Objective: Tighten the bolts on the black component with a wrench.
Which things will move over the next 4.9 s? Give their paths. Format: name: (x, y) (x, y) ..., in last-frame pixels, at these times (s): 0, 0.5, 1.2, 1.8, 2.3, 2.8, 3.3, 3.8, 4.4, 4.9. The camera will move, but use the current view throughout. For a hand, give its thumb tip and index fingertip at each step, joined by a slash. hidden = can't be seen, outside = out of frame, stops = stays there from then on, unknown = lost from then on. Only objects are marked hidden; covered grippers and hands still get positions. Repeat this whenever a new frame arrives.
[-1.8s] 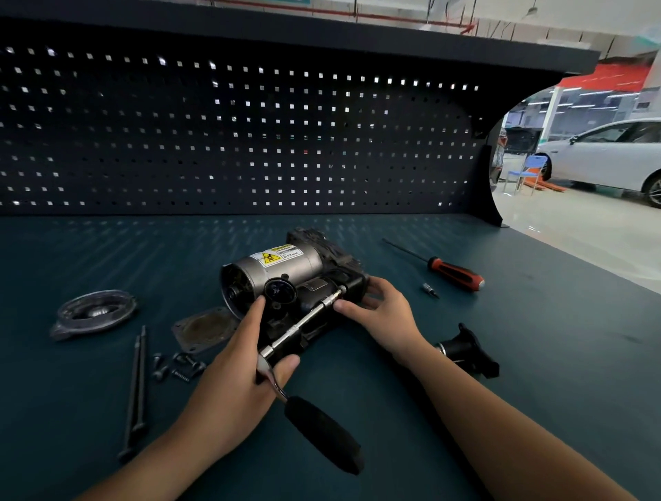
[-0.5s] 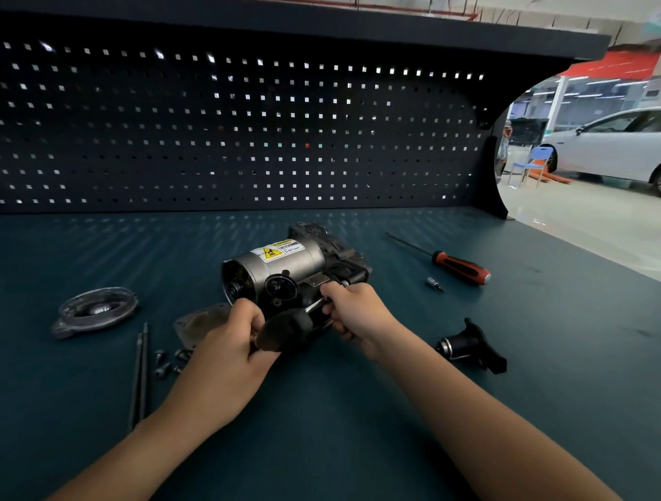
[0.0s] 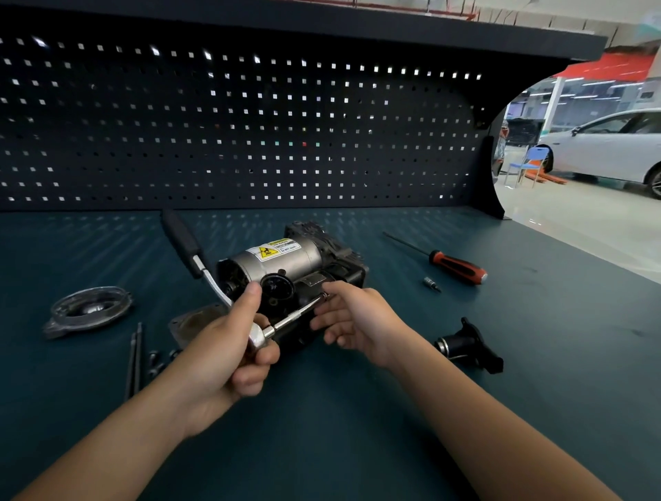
ratchet wrench with black handle and socket extension: (248, 331) (252, 330) (255, 331) (264, 313) (285, 330) (255, 321) (252, 330) (262, 319) (260, 316) (297, 348)
black and silver air compressor assembly: (292, 277) (292, 277) (292, 277) (297, 277) (294, 276) (295, 276) (287, 272) (280, 272) (281, 276) (286, 277)
left hand: (263, 282)/(270, 324) (267, 279)/(269, 320) (269, 284)/(280, 318) (282, 311)/(278, 318) (282, 331)/(289, 331) (272, 308)/(279, 318) (250, 301)/(265, 319) (270, 301)/(281, 313) (272, 304)/(278, 314) (294, 354)/(295, 347)
right hand: (319, 287)/(314, 313) (317, 283)/(310, 314) (314, 289)/(311, 310) (313, 288)/(309, 306) (317, 290)/(304, 305) (315, 290)/(307, 303) (303, 293)/(288, 303) (302, 289)/(283, 305) (296, 288)/(278, 300) (300, 284)/(289, 297)

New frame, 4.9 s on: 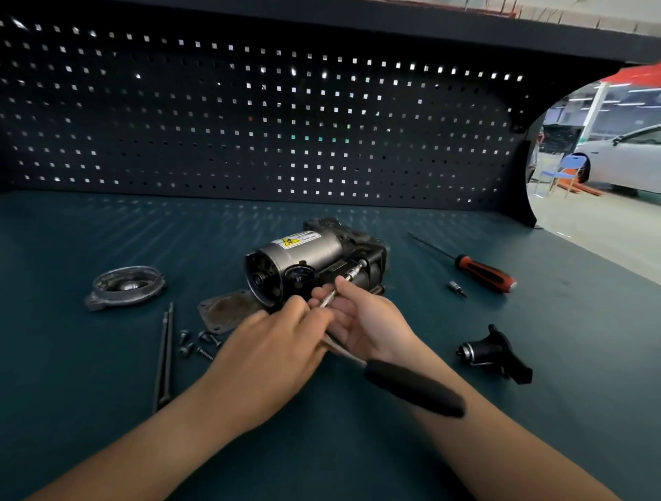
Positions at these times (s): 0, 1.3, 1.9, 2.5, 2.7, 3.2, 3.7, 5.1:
ratchet wrench with black handle and socket extension: (322, 340) (307, 308) (293, 304) (292, 308) (276, 304) (279, 302) (313, 302) (277, 304)
left hand: (320, 344)/(320, 339) (319, 308)/(321, 316) (306, 287)/(310, 297) (302, 287)/(308, 297) (280, 275)/(301, 289) (284, 275)/(301, 290) (317, 302)/(321, 312) (277, 280)/(303, 301)

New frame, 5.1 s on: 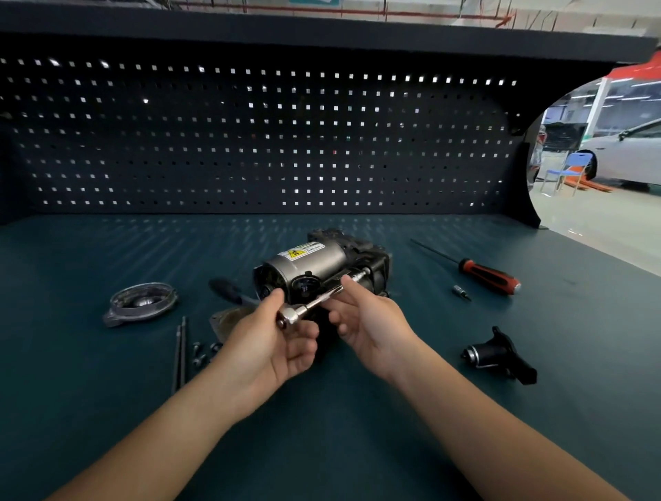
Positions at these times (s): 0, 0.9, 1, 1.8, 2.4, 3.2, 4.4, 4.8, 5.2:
ratchet wrench with black handle and socket extension: (284, 314) (283, 310) (283, 311) (277, 346) (280, 350) (277, 340) (286, 332) (286, 338) (276, 333)
black and silver air compressor assembly: (322, 278) (323, 277) (322, 277) (335, 283) stops
left hand: (283, 290)/(309, 310) (299, 308)/(302, 322) (298, 308)/(301, 321) (301, 333)/(302, 345) (306, 334)/(311, 336) (305, 311)/(320, 292) (303, 308)/(295, 282) (315, 317)/(295, 304) (299, 291)/(294, 321)
right hand: (334, 282)/(324, 294) (387, 257)/(383, 254) (387, 260)/(386, 255) (386, 303)/(394, 293) (382, 300)/(393, 294) (382, 298)/(405, 271) (397, 295)/(404, 280) (352, 287)/(359, 323) (350, 289)/(357, 324)

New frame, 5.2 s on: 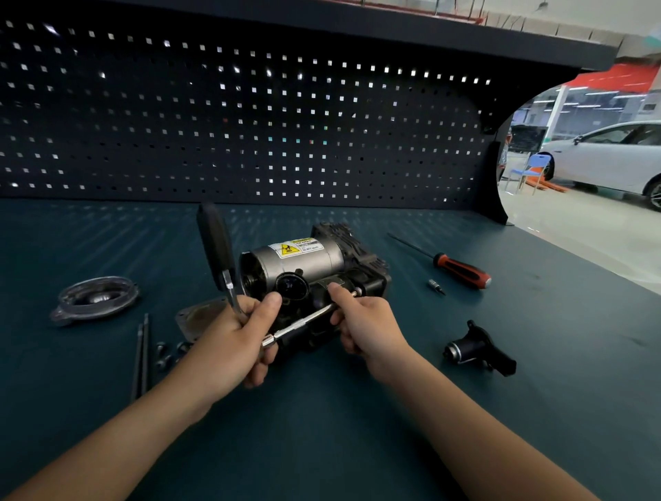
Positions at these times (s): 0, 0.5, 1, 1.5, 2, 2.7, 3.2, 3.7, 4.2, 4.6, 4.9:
ratchet wrench with black handle and socket extension: (249, 332) (260, 335) (258, 327) (257, 321) (253, 319) (252, 309) (263, 314) (279, 324) (271, 335) (255, 324) (275, 314)
left hand: (274, 287)/(268, 319) (277, 304)/(272, 323) (272, 291)/(280, 316) (284, 291)/(277, 321) (274, 341)/(275, 323) (271, 305)/(275, 299) (273, 319)/(291, 305) (296, 324)/(315, 301) (267, 343)/(295, 319) (267, 290)/(281, 302) (294, 321)/(297, 308)
right hand: (327, 284)/(335, 320) (330, 291)/(321, 314) (324, 292)/(312, 308) (317, 294)/(311, 306) (304, 293)/(301, 302) (300, 286)/(289, 293) (299, 287)/(286, 296) (303, 286)/(294, 295) (305, 292)/(284, 294) (310, 291)/(302, 295) (312, 286)/(299, 289)

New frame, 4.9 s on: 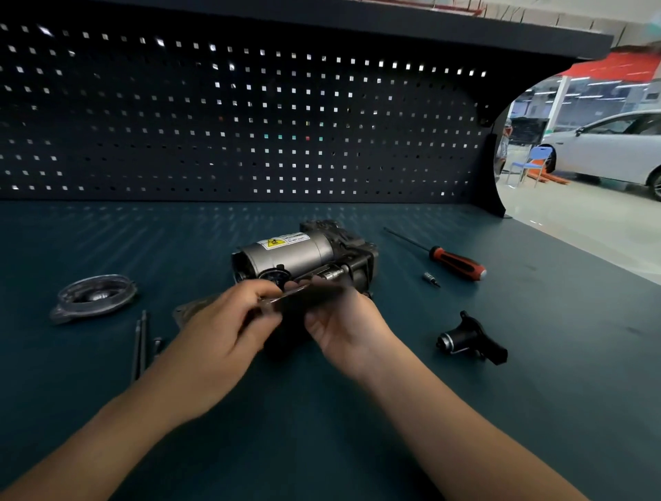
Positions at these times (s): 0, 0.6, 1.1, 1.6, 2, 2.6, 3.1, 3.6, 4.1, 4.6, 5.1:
ratchet wrench with black handle and socket extension: (268, 307) (253, 299) (269, 310) (275, 333) (255, 314) (257, 316) (241, 307) (247, 305) (255, 307) (273, 328) (280, 342)
left hand: (283, 312)/(288, 300) (257, 267)/(268, 293) (281, 315)/(285, 311) (276, 330)/(284, 313) (260, 283)/(272, 295) (264, 288)/(277, 294) (247, 274)/(275, 290) (249, 269)/(267, 292) (263, 280)/(267, 297) (290, 328)/(295, 311) (287, 347)/(303, 325)

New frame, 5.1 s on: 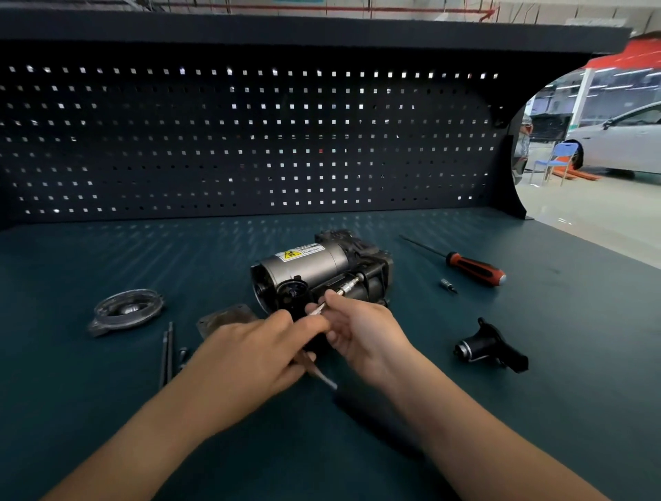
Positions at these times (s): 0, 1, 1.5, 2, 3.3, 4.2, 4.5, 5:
ratchet wrench with black handle and socket extension: (297, 351) (266, 326) (267, 314) (270, 319) (277, 324) (282, 328) (280, 334) (250, 341)
left hand: (304, 356)/(319, 334) (275, 300)/(292, 309) (269, 283)/(286, 285) (274, 284)/(289, 276) (287, 297)/(294, 295) (292, 320)/(295, 321) (297, 322)/(290, 313) (274, 313)/(277, 284)
right hand: (319, 294)/(315, 299) (320, 294)/(318, 296) (325, 289)/(315, 293) (323, 288)/(313, 295) (322, 287)/(316, 298) (393, 264)/(386, 273) (392, 278)/(381, 247) (385, 304)/(394, 275)

